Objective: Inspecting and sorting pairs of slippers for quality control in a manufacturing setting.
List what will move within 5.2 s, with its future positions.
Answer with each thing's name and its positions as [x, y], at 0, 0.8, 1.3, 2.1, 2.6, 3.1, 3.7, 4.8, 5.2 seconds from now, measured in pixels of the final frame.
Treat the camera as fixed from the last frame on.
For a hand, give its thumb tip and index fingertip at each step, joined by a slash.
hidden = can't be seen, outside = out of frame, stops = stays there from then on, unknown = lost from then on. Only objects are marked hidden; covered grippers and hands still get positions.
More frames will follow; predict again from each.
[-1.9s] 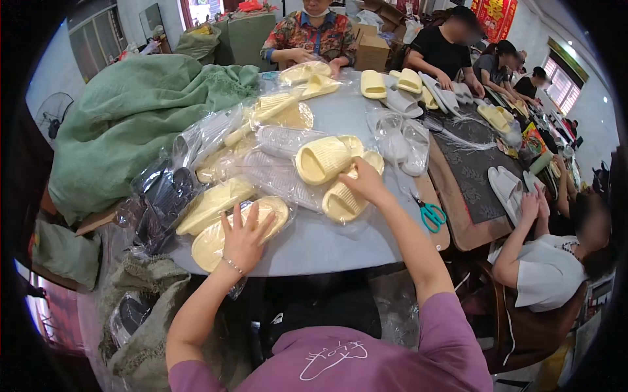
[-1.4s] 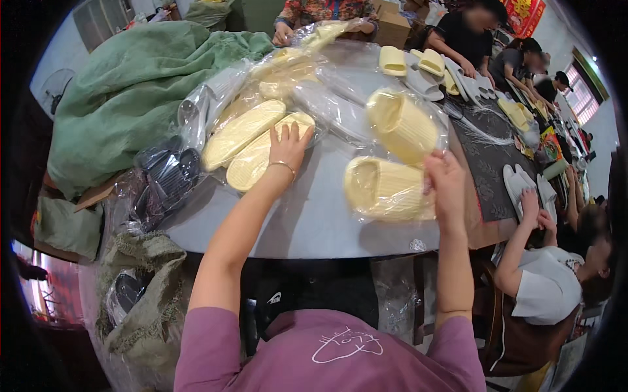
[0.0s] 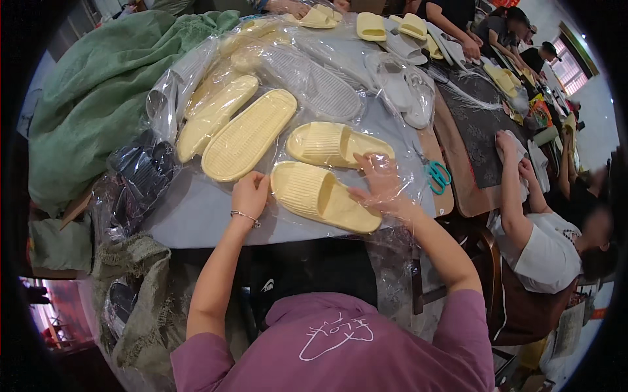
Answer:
pair of yellow slippers: [332, 172] [504, 175] [370, 186] [349, 178] [354, 163] [340, 182] stops
clear plastic bag: [341, 178] [328, 194] stops
left hand: [265, 177]/[263, 180] [240, 199]/[243, 201] [256, 192]/[253, 188] [293, 205]/[291, 178] [275, 195]/[264, 165] [302, 200]/[296, 165] [336, 197]/[331, 157] [338, 195]/[330, 155] [354, 193]/[343, 152]
right hand: [357, 191]/[356, 163] [497, 188]/[495, 170] [375, 183]/[381, 177] [355, 188]/[359, 175] [364, 172]/[362, 162] [379, 170]/[380, 165] [370, 173]/[373, 174] [371, 169]/[374, 167] [384, 163]/[392, 163]

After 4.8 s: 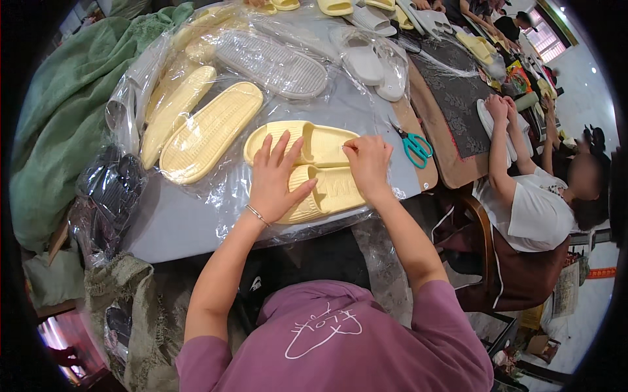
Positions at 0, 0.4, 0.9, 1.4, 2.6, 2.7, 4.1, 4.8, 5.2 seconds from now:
pair of yellow slippers: [313, 169] [313, 169] [313, 169] [313, 169] [341, 171] [351, 169] [457, 127] stops
pair of yellow slippers: [195, 124] [195, 124] [195, 124] [195, 124] [195, 124] [195, 124] [141, 66] [278, 165] [278, 165]
clear plastic bag: [195, 127] [195, 127] [195, 127] [195, 127] [195, 127] [195, 127] [145, 70] [286, 161] [293, 164]
left hand: [313, 182]/[301, 141] [331, 178]/[314, 135] [333, 173]/[314, 127] [320, 179]/[305, 139] [243, 196]/[238, 169] [244, 197]/[240, 169] [77, 120]/[88, 96] [194, 155]/[182, 141] [230, 200]/[218, 173]
right hand: [347, 149]/[349, 147] [360, 142]/[368, 140] [353, 140]/[357, 137] [359, 147]/[362, 148] [331, 172]/[331, 163] [340, 170]/[341, 162] [256, 203]/[246, 174] [411, 132]/[400, 128] [354, 142]/[355, 148]

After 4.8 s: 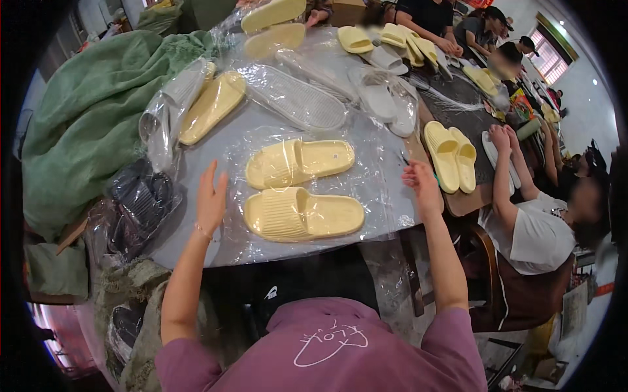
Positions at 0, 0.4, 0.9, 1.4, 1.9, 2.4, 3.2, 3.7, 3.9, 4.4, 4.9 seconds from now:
pair of yellow slippers: [301, 190] [301, 190] [301, 190] [291, 191] [400, 187] [306, 202] [329, 195] [319, 189] [323, 188] [435, 155] [461, 156]
clear plastic bag: [308, 188] [313, 191] [309, 194] [308, 184] [300, 190] [303, 200] stops
left hand: [225, 175]/[213, 161] [255, 219]/[244, 194] [235, 196]/[222, 180] [246, 183]/[247, 184] [218, 187]/[222, 187] [256, 219]/[250, 194] [242, 194]/[237, 172] [256, 230]/[243, 202] [244, 192]/[236, 168] stops
right hand: [419, 164]/[410, 161] [368, 173]/[369, 179] [343, 195]/[332, 195] [306, 197]/[298, 169] [411, 183]/[414, 177] [315, 200]/[322, 195] [334, 194]/[342, 188] [310, 191]/[319, 185] [308, 192]/[317, 185] [435, 151]/[441, 156] [436, 134]/[440, 145]

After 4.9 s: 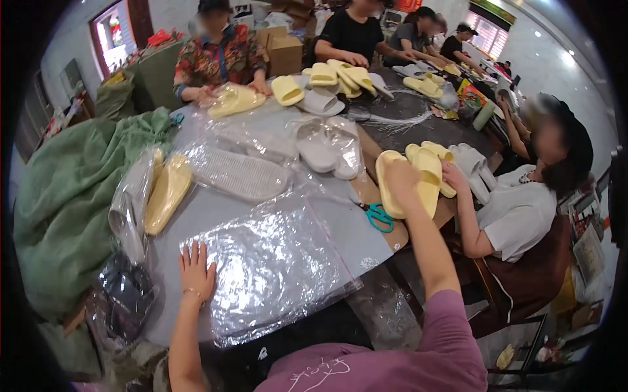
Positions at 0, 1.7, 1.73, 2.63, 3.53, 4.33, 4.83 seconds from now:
pair of light gray slippers: [330, 146] [330, 146] [330, 146] [263, 262] [378, 210] [304, 252] [260, 260]
clear plastic bag: [328, 146] [328, 146] [328, 146] [276, 266] [264, 265] stops
left hand: [212, 265]/[201, 245] [202, 261]/[199, 244] [202, 261]/[199, 244] [202, 259]/[209, 266] [176, 269]/[177, 268] [231, 285]/[213, 264] [187, 270]/[188, 258]
right hand: [383, 165]/[391, 173] [304, 220]/[275, 220] [311, 230]/[280, 229] [260, 278]/[262, 268] [379, 209]/[376, 199] [304, 249]/[304, 238] [264, 269]/[257, 248]

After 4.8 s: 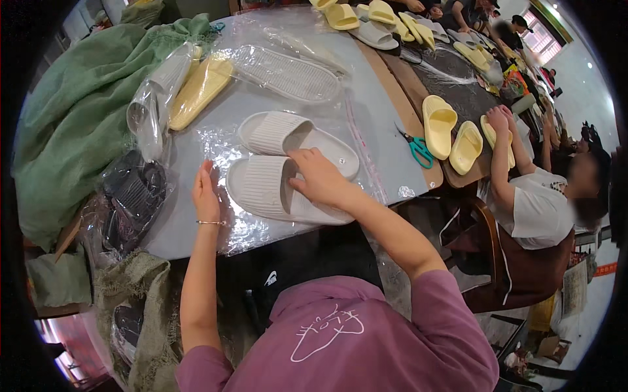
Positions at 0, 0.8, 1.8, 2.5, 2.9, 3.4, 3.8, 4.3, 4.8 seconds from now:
pair of light gray slippers: [292, 169] [295, 168] [295, 168] [295, 168] [295, 168] [295, 168] [295, 168] [295, 168] [325, 171]
left hand: [208, 170]/[211, 159] [239, 199]/[235, 175] [242, 198]/[237, 175] unknown
right hand: [299, 175]/[296, 152] [345, 167]/[347, 164] [347, 162]/[349, 159] [344, 160]/[346, 157] [344, 161]/[345, 155] [345, 160]/[348, 156] [387, 160]/[389, 156] [375, 176]/[382, 162] [325, 171]/[325, 163]

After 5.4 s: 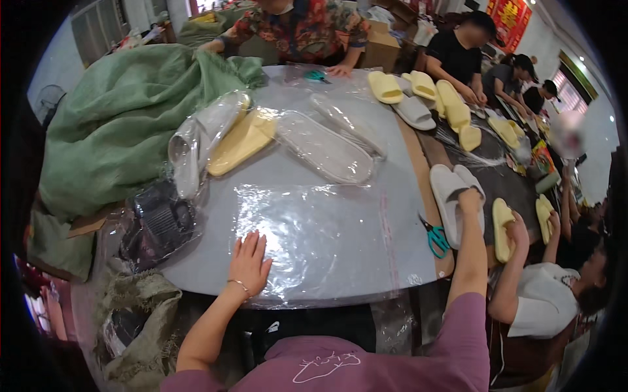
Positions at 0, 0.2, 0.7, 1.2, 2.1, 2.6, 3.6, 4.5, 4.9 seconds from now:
pair of light gray slippers: [332, 139] [332, 139] [342, 135] [334, 64] [302, 232] [300, 232] [360, 211] [322, 221] [338, 230]
clear plastic bag: [332, 139] [332, 139] [345, 137] [333, 60] [314, 238] [316, 236] [305, 233] stops
left hand: [269, 261]/[262, 237] [271, 261]/[263, 237] [278, 262]/[270, 237] [292, 221]/[280, 193] [245, 218]/[247, 215] [243, 217]/[248, 216] [268, 250]/[259, 222] [281, 263]/[270, 231] [270, 249]/[260, 220]
right hand: [466, 192]/[470, 191] [438, 161]/[452, 151] [325, 132]/[323, 121] [416, 53]/[413, 40] [368, 233]/[363, 233] [304, 239]/[298, 224] [382, 232]/[384, 212] [343, 232]/[343, 213] [338, 229]/[346, 224]

